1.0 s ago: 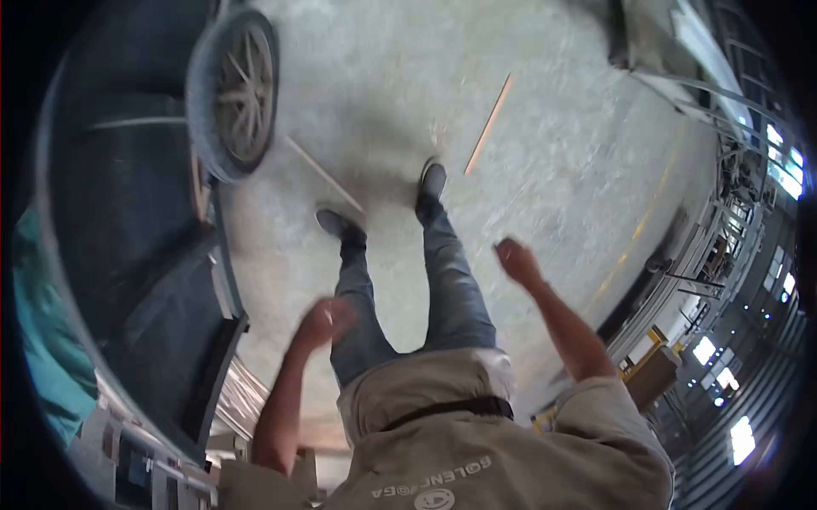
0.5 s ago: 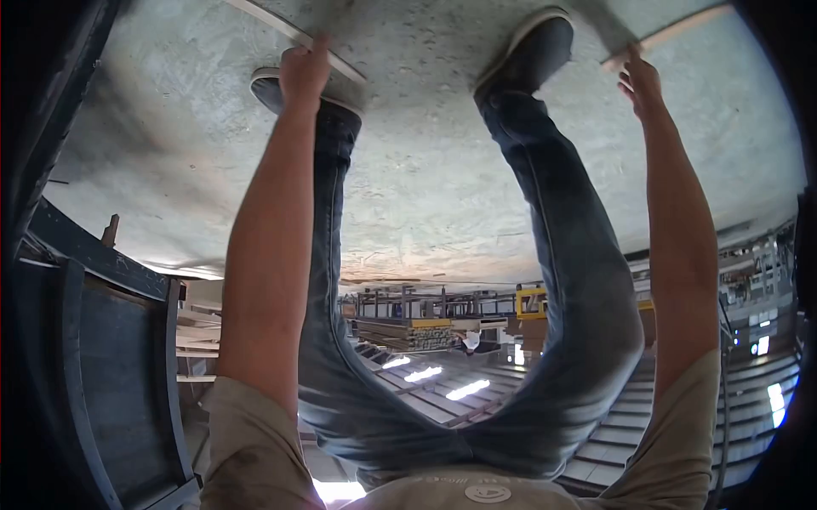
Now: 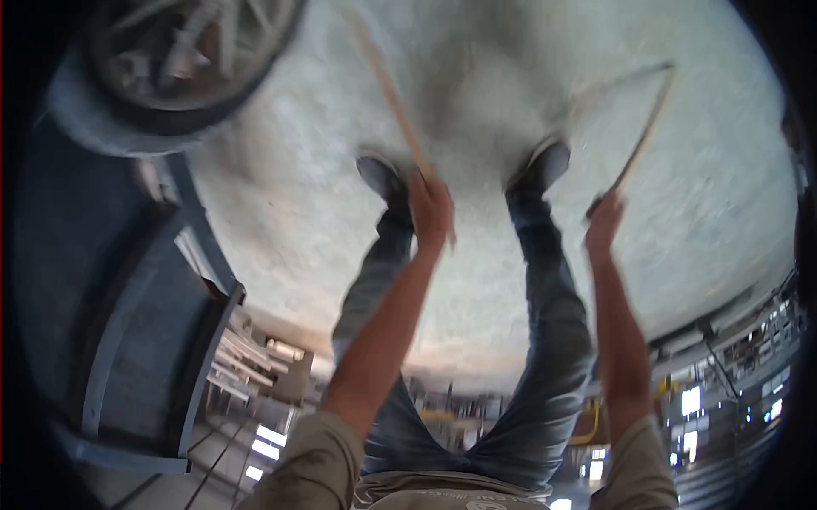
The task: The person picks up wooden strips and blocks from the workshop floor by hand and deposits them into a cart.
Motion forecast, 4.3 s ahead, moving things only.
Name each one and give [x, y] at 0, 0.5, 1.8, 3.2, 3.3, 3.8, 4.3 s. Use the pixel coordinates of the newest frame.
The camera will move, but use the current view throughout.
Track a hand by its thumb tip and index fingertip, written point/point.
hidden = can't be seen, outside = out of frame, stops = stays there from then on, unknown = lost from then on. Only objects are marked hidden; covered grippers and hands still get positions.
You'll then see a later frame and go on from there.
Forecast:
right hand: [613, 192]/[603, 202] outside [521, 382]/[527, 367] unknown

